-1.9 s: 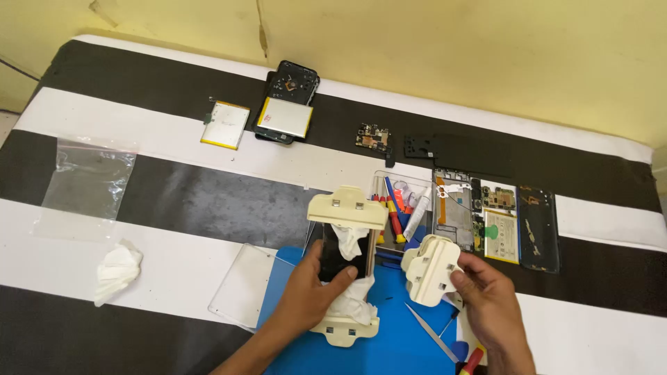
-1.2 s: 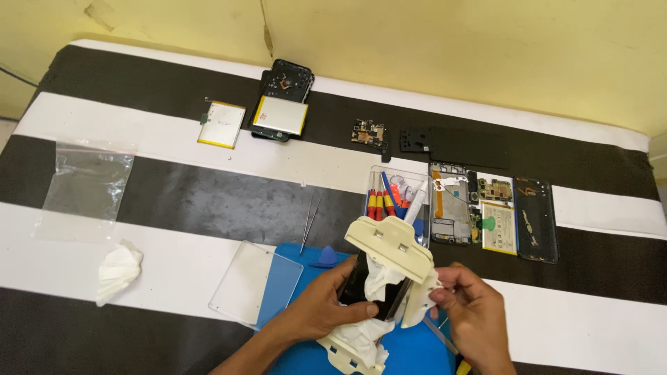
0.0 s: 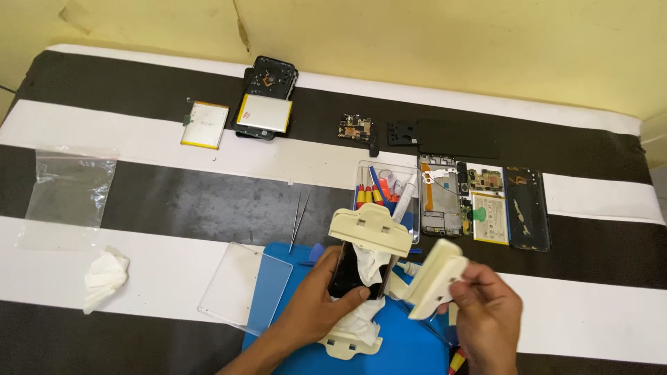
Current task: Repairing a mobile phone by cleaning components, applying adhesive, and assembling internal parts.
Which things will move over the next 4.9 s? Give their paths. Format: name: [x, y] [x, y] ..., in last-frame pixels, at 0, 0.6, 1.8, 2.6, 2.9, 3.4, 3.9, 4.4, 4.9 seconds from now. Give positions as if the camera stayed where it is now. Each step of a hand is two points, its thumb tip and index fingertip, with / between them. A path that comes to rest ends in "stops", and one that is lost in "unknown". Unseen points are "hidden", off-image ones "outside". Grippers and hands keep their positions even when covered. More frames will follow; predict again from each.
black phone with padded end clamps: [360, 277] [362, 284] [356, 274] [353, 292] [377, 309] [402, 320] [340, 285] [344, 283] [357, 301]
cream plastic clamp: [438, 279] [396, 295] [389, 277] [383, 252] [397, 271] [360, 320] [306, 292] [310, 291] [323, 303]
cream plastic clamp: hidden hidden hidden hidden hidden hidden [380, 272] [371, 269] [400, 290]
left hand: [366, 288]/[360, 250] [370, 292]/[361, 246] [354, 285]/[358, 265] [371, 312]/[343, 272] [370, 323]/[337, 281] [325, 319]/[350, 275] [322, 286]/[327, 257] [326, 281]/[329, 256] [341, 301]/[340, 266]
right hand: [451, 285]/[452, 273] [406, 290]/[409, 278] [421, 272]/[413, 249] [386, 333]/[383, 288] [415, 308]/[400, 286] [408, 291]/[397, 266] [397, 177]/[399, 175] [375, 291]/[375, 254] [434, 278]/[411, 271]

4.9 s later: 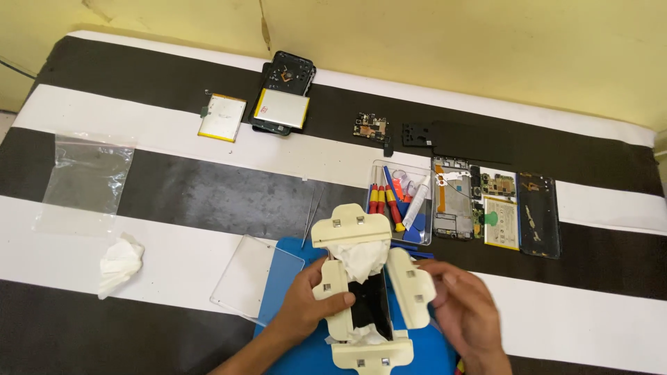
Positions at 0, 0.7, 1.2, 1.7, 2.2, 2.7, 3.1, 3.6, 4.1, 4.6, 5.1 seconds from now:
black phone with padded end clamps: [368, 297] [373, 304] [372, 303] [370, 308] [365, 309] [359, 287] [370, 288] [369, 311] [368, 305] [383, 282] [382, 279]
cream plastic clamp: [335, 298] [340, 306] [339, 305] [342, 309] [339, 304] [332, 289] [343, 291] [345, 304] [344, 296] [360, 268] [359, 266]
cream plastic clamp: [412, 289] [413, 295] [405, 298] [397, 303] [388, 301] [386, 274] [397, 279] [395, 312] [393, 306] [406, 291] [404, 291]
left hand: [353, 296]/[352, 262] [362, 305]/[357, 270] [362, 303]/[354, 270] [363, 308]/[361, 269] [360, 301]/[354, 264] [346, 283]/[344, 255] [353, 287]/[355, 264] [361, 289]/[356, 292] [351, 278]/[347, 279] [357, 306]/[351, 264] [362, 296]/[359, 284]
right hand: [446, 278]/[423, 270] [417, 290]/[418, 275] [409, 295]/[415, 275] [400, 298]/[406, 279] [391, 294]/[394, 281] [430, 284]/[400, 263] [407, 301]/[394, 263] [386, 298]/[381, 278] [390, 294]/[384, 276] [408, 278]/[401, 258] [403, 277]/[392, 259]

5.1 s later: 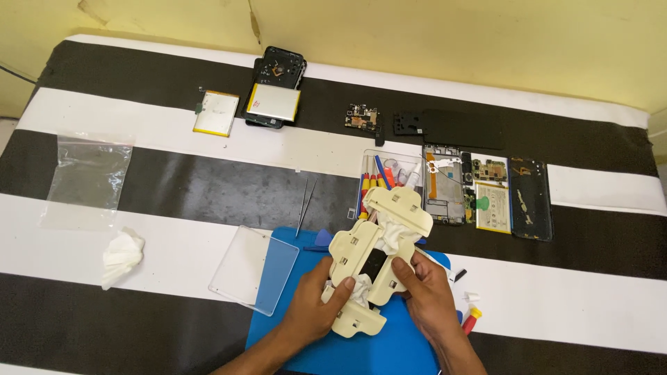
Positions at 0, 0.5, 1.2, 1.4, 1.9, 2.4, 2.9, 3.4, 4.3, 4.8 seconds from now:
black phone with padded end clamps: [374, 262] [376, 262] [376, 259] [365, 272] [356, 277] [352, 273] [363, 266] [359, 270] [374, 254] [371, 254]
cream plastic clamp: [351, 251] [353, 251] [352, 248] [340, 265] [332, 270] [328, 269] [337, 262] [331, 259] [349, 240] [345, 240]
cream plastic clamp: [394, 273] [396, 271] [398, 267] [390, 272] [380, 283] [377, 278] [390, 272] [385, 276] [399, 264] [397, 264]
left hand: [354, 279]/[352, 269] [354, 277]/[355, 259] [351, 276]/[354, 252] [346, 256]/[343, 221] [354, 255]/[350, 250] [335, 242]/[344, 249] [334, 255]/[328, 267] [331, 251]/[323, 265] [345, 280]/[352, 258] [342, 282]/[349, 258]
right hand: [393, 260]/[384, 244] [395, 260]/[386, 242] [401, 263]/[389, 242] [388, 271]/[377, 257] [378, 278]/[368, 263] [368, 280]/[366, 251] [374, 278]/[378, 242] [369, 282]/[373, 247] [386, 270]/[392, 240] [383, 271]/[391, 238]

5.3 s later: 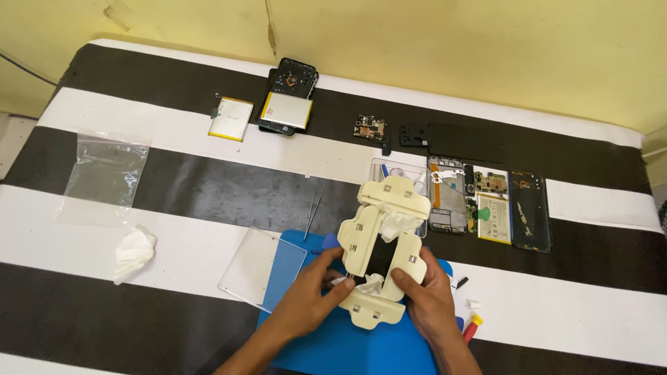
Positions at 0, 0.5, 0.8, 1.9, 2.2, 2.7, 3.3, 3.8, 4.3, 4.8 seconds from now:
black phone with padded end clamps: [382, 255] [399, 245] [400, 246] [393, 253] [367, 271] [362, 275] [359, 274] [367, 271] [378, 267] [386, 298]
cream plastic clamp: [359, 240] [380, 225] [380, 226] [372, 233] [341, 256] [337, 258] [334, 257] [340, 257] [351, 251] [363, 278]
cream plastic clamp: [407, 267] [419, 262] [419, 263] [416, 266] [394, 279] [388, 283] [385, 282] [394, 280] [403, 277] [410, 314]
left hand: [353, 279]/[352, 250] [365, 283]/[364, 267] [365, 284]/[363, 277] [344, 270]/[356, 247] [346, 258]/[343, 242] [341, 256]/[337, 242] [337, 247]/[334, 250] [327, 245]/[341, 245] [359, 279]/[355, 241] [365, 302]/[366, 262]
right hand: [393, 270]/[399, 244] [404, 266]/[421, 235] [405, 266]/[422, 234] [403, 270]/[414, 243] [389, 278]/[389, 254] [385, 277]/[377, 257] [381, 281]/[377, 258] [390, 279]/[384, 252] [414, 269]/[396, 263] [452, 245]/[447, 218]

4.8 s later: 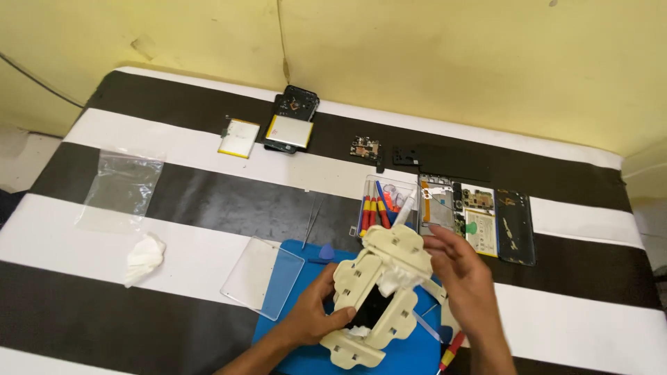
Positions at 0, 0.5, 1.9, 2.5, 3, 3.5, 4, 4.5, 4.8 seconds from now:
black phone with padded end clamps: [375, 302] [372, 312] [364, 266] [361, 269] [361, 269] [360, 270] [359, 268] [366, 260] [385, 255]
cream plastic clamp: [354, 283] [357, 291] [335, 257] [331, 260] [332, 260] [331, 260] [331, 257] [340, 250] [359, 242]
cream plastic clamp: [397, 318] [391, 329] [392, 270] [391, 274] [390, 274] [389, 274] [387, 274] [391, 265] [409, 259]
left hand: [354, 305]/[357, 269] [357, 315]/[357, 282] [339, 295]/[335, 249] [340, 296]/[332, 246] [339, 297]/[329, 245] [339, 297]/[330, 246] [339, 291]/[329, 244] [352, 292]/[337, 236] [343, 263]/[336, 223]
right hand: [435, 253]/[432, 230] [401, 250]/[398, 247] [387, 276]/[383, 253] [384, 280]/[384, 255] [385, 281]/[383, 256] [387, 282]/[382, 259] [389, 278]/[377, 257] [385, 268]/[377, 244] [405, 263]/[394, 238]

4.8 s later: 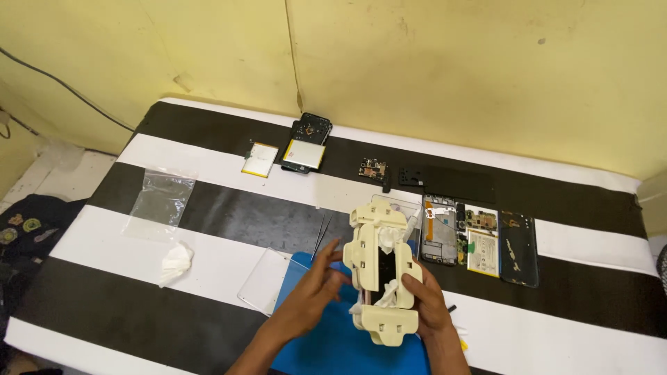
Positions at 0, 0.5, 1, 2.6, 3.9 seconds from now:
black phone with padded end clamps: [386, 269] [389, 243] [347, 229] [277, 208] [279, 205]
cream plastic clamp: [362, 256] [367, 230] [325, 217] [260, 196] [262, 195]
cream plastic clamp: [409, 274] [413, 255] [368, 241] [292, 217] [295, 212]
left hand: [339, 273]/[338, 238] [256, 248]/[249, 275] [314, 233]/[326, 221] [264, 218]/[267, 207] [307, 318]/[263, 281]
right hand: [402, 277]/[395, 254] [406, 255]/[411, 235] [361, 244]/[364, 227] [445, 304]/[442, 292] unknown

